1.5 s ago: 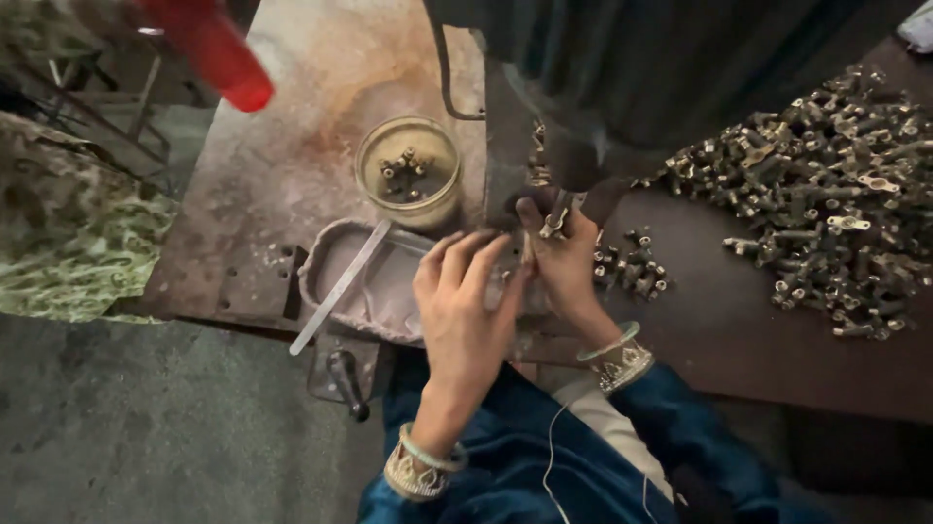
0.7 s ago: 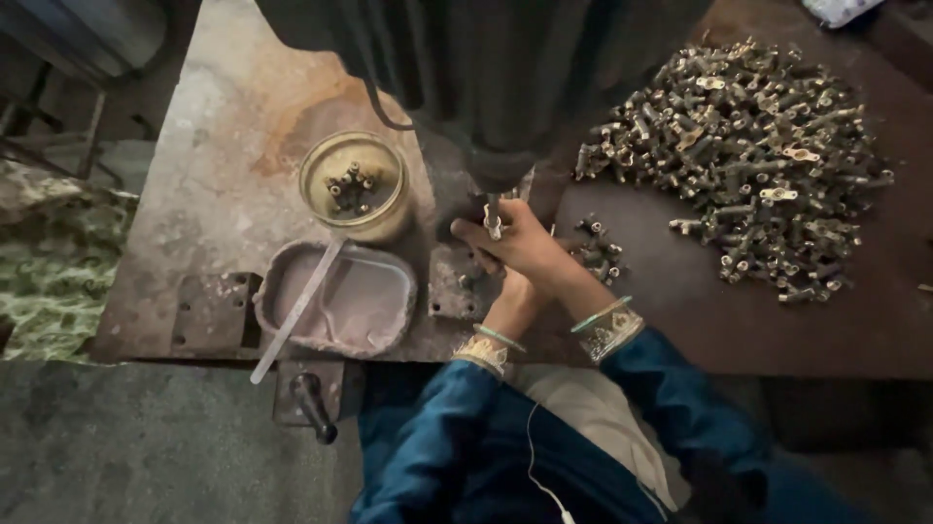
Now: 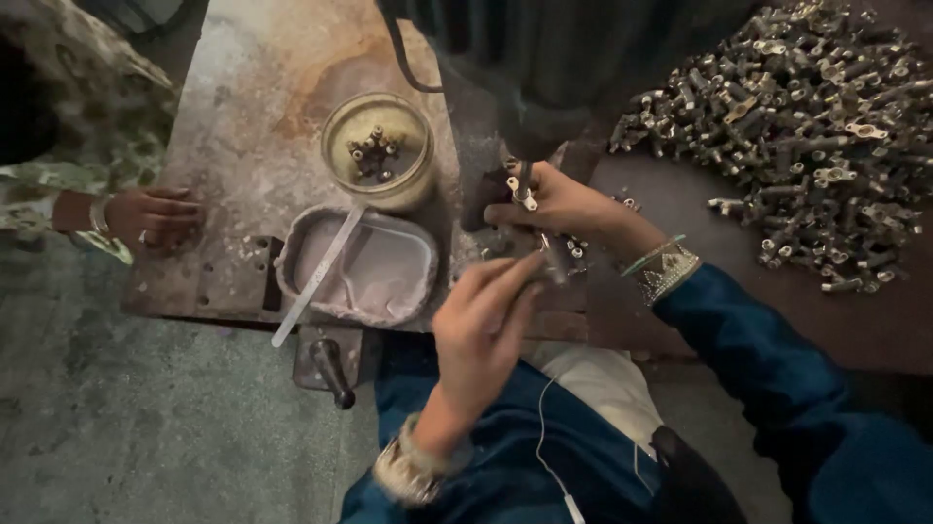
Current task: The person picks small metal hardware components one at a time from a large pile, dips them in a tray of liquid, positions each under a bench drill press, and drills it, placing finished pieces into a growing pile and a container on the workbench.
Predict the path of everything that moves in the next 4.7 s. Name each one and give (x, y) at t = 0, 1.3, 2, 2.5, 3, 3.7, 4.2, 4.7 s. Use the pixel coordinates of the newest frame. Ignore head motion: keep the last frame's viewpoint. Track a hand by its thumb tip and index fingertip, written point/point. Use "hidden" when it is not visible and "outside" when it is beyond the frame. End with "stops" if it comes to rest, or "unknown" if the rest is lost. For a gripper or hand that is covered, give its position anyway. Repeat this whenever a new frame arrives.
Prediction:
small brass valve body: (522, 191) (533, 199) (531, 207) (529, 202) (526, 211) (536, 218) (523, 245) hidden
small brass valve body: (554, 256) (496, 275) (496, 275) (496, 275) hidden hidden hidden (481, 281)
dark rag: (487, 195) (492, 170) (500, 178) (501, 175) (504, 188) (506, 184) (504, 221) (525, 258)
small brass pin: hidden (462, 306) (412, 304) (479, 298) hidden hidden hidden hidden
left hand: (527, 289)/(530, 250) (472, 349)/(482, 327) (400, 310)/(405, 298) (481, 307)/(479, 291) (491, 271)/(490, 256) (458, 232)/(414, 176) (506, 261)/(496, 235) (505, 285)/(476, 253)
right hand: (487, 216)/(496, 221) (497, 182)/(507, 196) (500, 183)/(507, 201) (495, 186)/(498, 201) (493, 188)/(494, 198) (506, 218)/(507, 201) (526, 255)/(521, 222) (521, 282)/(517, 253)

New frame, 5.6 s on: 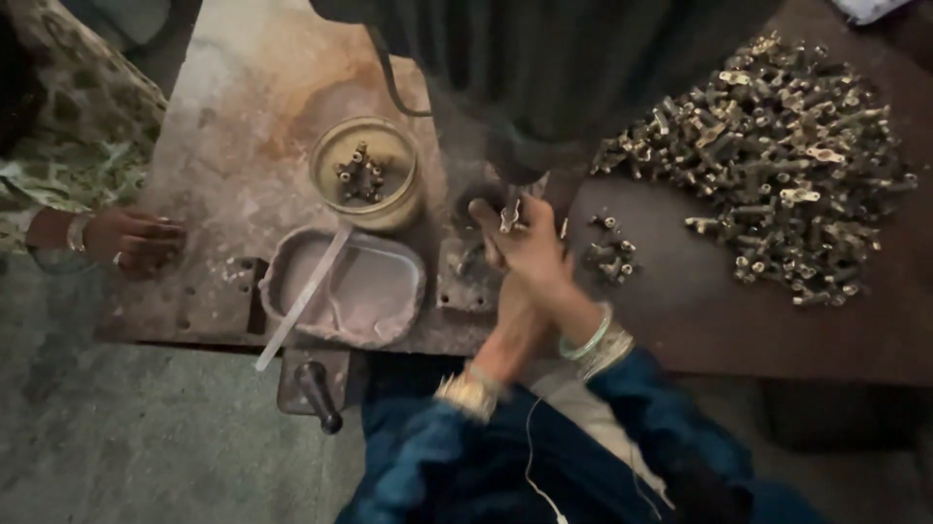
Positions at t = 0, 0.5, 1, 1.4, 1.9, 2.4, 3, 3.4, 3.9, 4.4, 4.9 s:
small brass valve body: (510, 217) (512, 203) (513, 215) (511, 205) (527, 217) stops
small brass valve body: hidden (547, 322) (499, 276) (495, 279) stops
dark rag: (478, 201) (481, 207) (481, 216) (480, 208) (494, 194) (498, 190) (503, 193) (501, 189) (506, 189) (493, 200) (503, 197)
small brass pin: hidden hidden hidden hidden hidden hidden hidden (405, 312) (448, 311) (465, 298) (469, 261)
left hand: (560, 291)/(566, 257) (542, 299)/(538, 270) (503, 319)/(526, 276) (528, 290)/(533, 260) (517, 364)/(525, 335) (500, 373)/(515, 349) (468, 358)/(462, 326) (397, 322)/(405, 308) (440, 326)/(437, 312) (471, 303)/(459, 290) (473, 280)/(462, 253)
right hand: (478, 200)/(489, 208) (483, 232)/(499, 233) (480, 233)/(490, 232) (482, 227)/(492, 227) (486, 195)/(494, 199) (491, 197)/(494, 197) (493, 203)/(498, 212) (496, 197)/(504, 209) (496, 202)/(502, 218) (486, 202)/(490, 211) (493, 209)/(498, 217)

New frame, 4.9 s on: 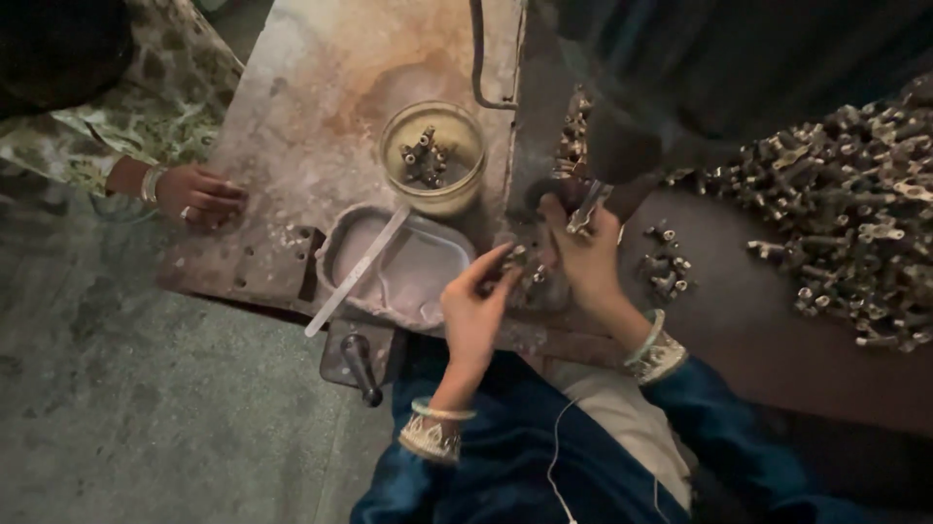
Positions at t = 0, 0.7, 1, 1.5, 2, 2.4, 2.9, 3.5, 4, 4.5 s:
small brass valve body: (582, 218) (566, 264) (462, 161) hidden hidden hidden hidden hidden hidden hidden
small brass valve body: (534, 277) (548, 257) (555, 249) (567, 233) (570, 214) (561, 215) (554, 228) (564, 214) (576, 215) (573, 218)
small brass valve body: hidden hidden hidden hidden hidden (593, 317) (544, 285) (528, 275) stops
dark rag: (558, 194) (555, 240) (541, 270) (591, 240) (587, 232) (590, 217) (581, 229) (591, 215) (595, 232) (598, 238)
small brass pin: hidden hidden hidden hidden hidden hidden (575, 287) (576, 272) (513, 282) (440, 295)
left hand: (517, 273)/(508, 245) (529, 261)/(523, 238) (481, 209)/(449, 162) (570, 248)/(560, 217) (634, 300)/(620, 259) (577, 315)/(586, 288) (541, 330)/(566, 282) (576, 307)/(574, 290) (428, 295)/(436, 282) (427, 299)/(431, 287)
right hand: (547, 205)/(551, 213) (564, 261)/(559, 232) (551, 301)/(539, 266) (575, 254)/(567, 236) (564, 229)/(558, 216) (572, 231)/(563, 216) (575, 239)/(562, 221) (573, 233)/(560, 217) (576, 235)/(567, 221) (579, 236)/(572, 227)

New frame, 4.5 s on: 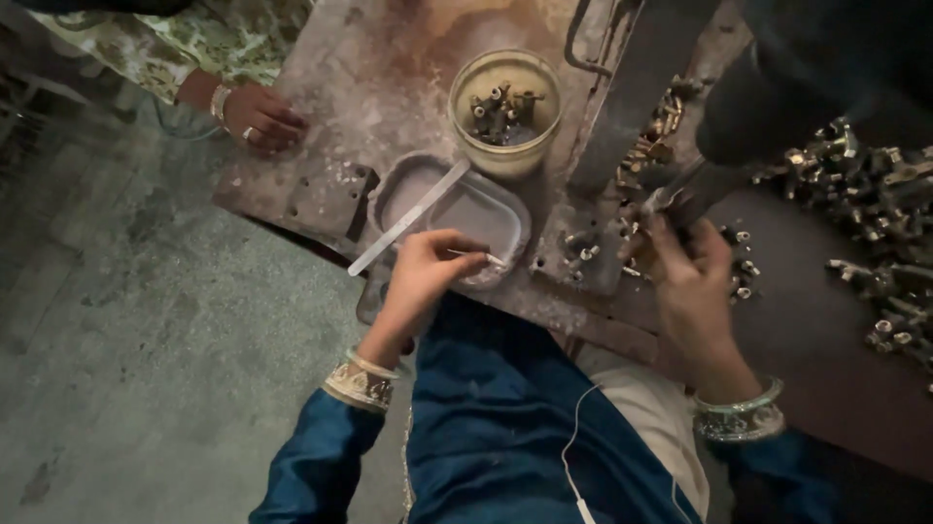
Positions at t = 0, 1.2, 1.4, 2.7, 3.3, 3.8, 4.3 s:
small brass valve body: (653, 201) (658, 200) (659, 202) (638, 234) hidden hidden hidden
small brass valve body: (583, 256) (583, 256) (583, 256) (583, 256) (583, 256) (586, 234) (658, 208)
dark rag: (676, 226) (678, 223) (679, 225) (618, 297) (601, 312) (610, 246) (671, 231)
small brass pin: (493, 259) (591, 234) hidden hidden hidden hidden hidden
left hand: (480, 261)/(484, 250) (576, 261)/(578, 234) (565, 285)/(559, 254) (607, 214)/(640, 224) (560, 261)/(574, 281) (575, 236)/(581, 210) (645, 221)/(631, 178)
right hand: (657, 221)/(649, 210) (654, 226)/(645, 209) (652, 228)/(643, 211) (686, 321)/(620, 315) (614, 354)/(606, 343) (605, 278)/(601, 248) (649, 237)/(647, 213)

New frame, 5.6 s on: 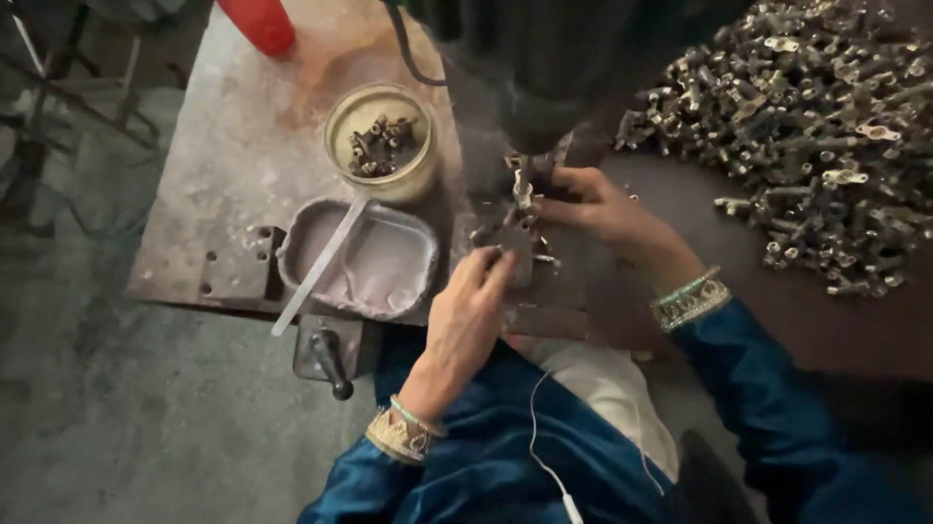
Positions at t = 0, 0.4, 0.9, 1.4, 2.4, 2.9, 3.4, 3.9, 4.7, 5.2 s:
small brass valve body: (522, 186) (521, 192) (531, 192) (531, 198) (527, 207) (528, 203) (524, 256) (433, 195) hidden hidden
small brass valve body: (496, 250) (494, 254) (494, 254) (494, 254) (494, 254) (494, 254) hidden hidden (533, 196) (523, 192)
dark rag: (548, 183) (548, 189) (554, 208) (557, 210) (551, 220) (553, 214) (552, 252) (527, 266) (561, 210) (547, 207)
small brass pin: hidden (545, 257) (484, 269) (415, 282) (495, 247) hidden hidden hidden hidden hidden
left hand: (493, 293)/(510, 251) (575, 281)/(579, 265) (400, 294)/(402, 282) (400, 291)/(402, 276) (484, 258)/(488, 236) (474, 284)/(464, 252) (483, 274)/(502, 237) (431, 239)/(433, 209) (517, 228)/(491, 189) (574, 306)/(576, 276)
right hand: (534, 209)/(512, 177) (533, 211)/(513, 196) (534, 209)/(524, 188) (538, 212)/(523, 198) (538, 218)/(526, 204) (539, 218)/(523, 207) (540, 263)/(530, 244) (530, 292)/(530, 279) (544, 214)/(539, 199) (524, 214)/(514, 205)

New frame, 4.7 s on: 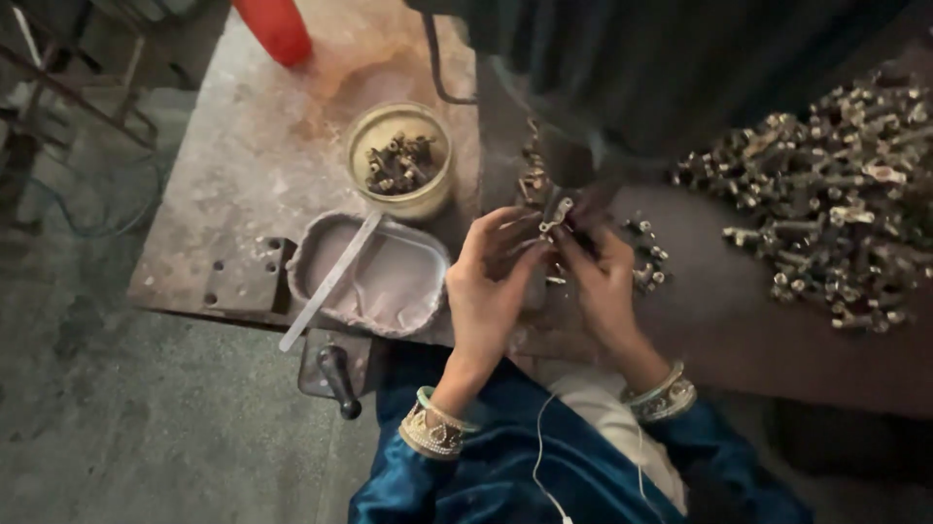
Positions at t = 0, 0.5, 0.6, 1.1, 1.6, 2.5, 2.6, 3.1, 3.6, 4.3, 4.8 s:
small brass valve body: hidden hidden hidden (570, 347) (564, 284) (513, 288) stops
dark rag: (580, 233) (567, 230) (567, 232) (574, 216) (573, 208) (585, 226) (584, 241) stops
small brass pin: hidden hidden hidden hidden hidden hidden hidden (439, 309) (500, 307) (508, 290) (496, 271)
left hand: (543, 249)/(519, 210) (586, 328)/(589, 298) (641, 302)/(629, 267) (568, 333)/(573, 307) (551, 325)/(572, 287) (589, 346)/(589, 333) (542, 355)/(543, 337) (420, 319)/(432, 304) (495, 326)/(490, 316) (513, 307)/(506, 295) (503, 282)/(493, 252)
right hand: (563, 236)/(558, 221) (544, 235)/(534, 226) (547, 236)/(540, 223) (562, 231)/(543, 217) (558, 232)/(535, 215) (564, 228)/(556, 208) (558, 239)/(545, 223) (559, 245)/(549, 231) (556, 240)/(545, 229) (560, 236)/(555, 231) (560, 240)/(549, 227)

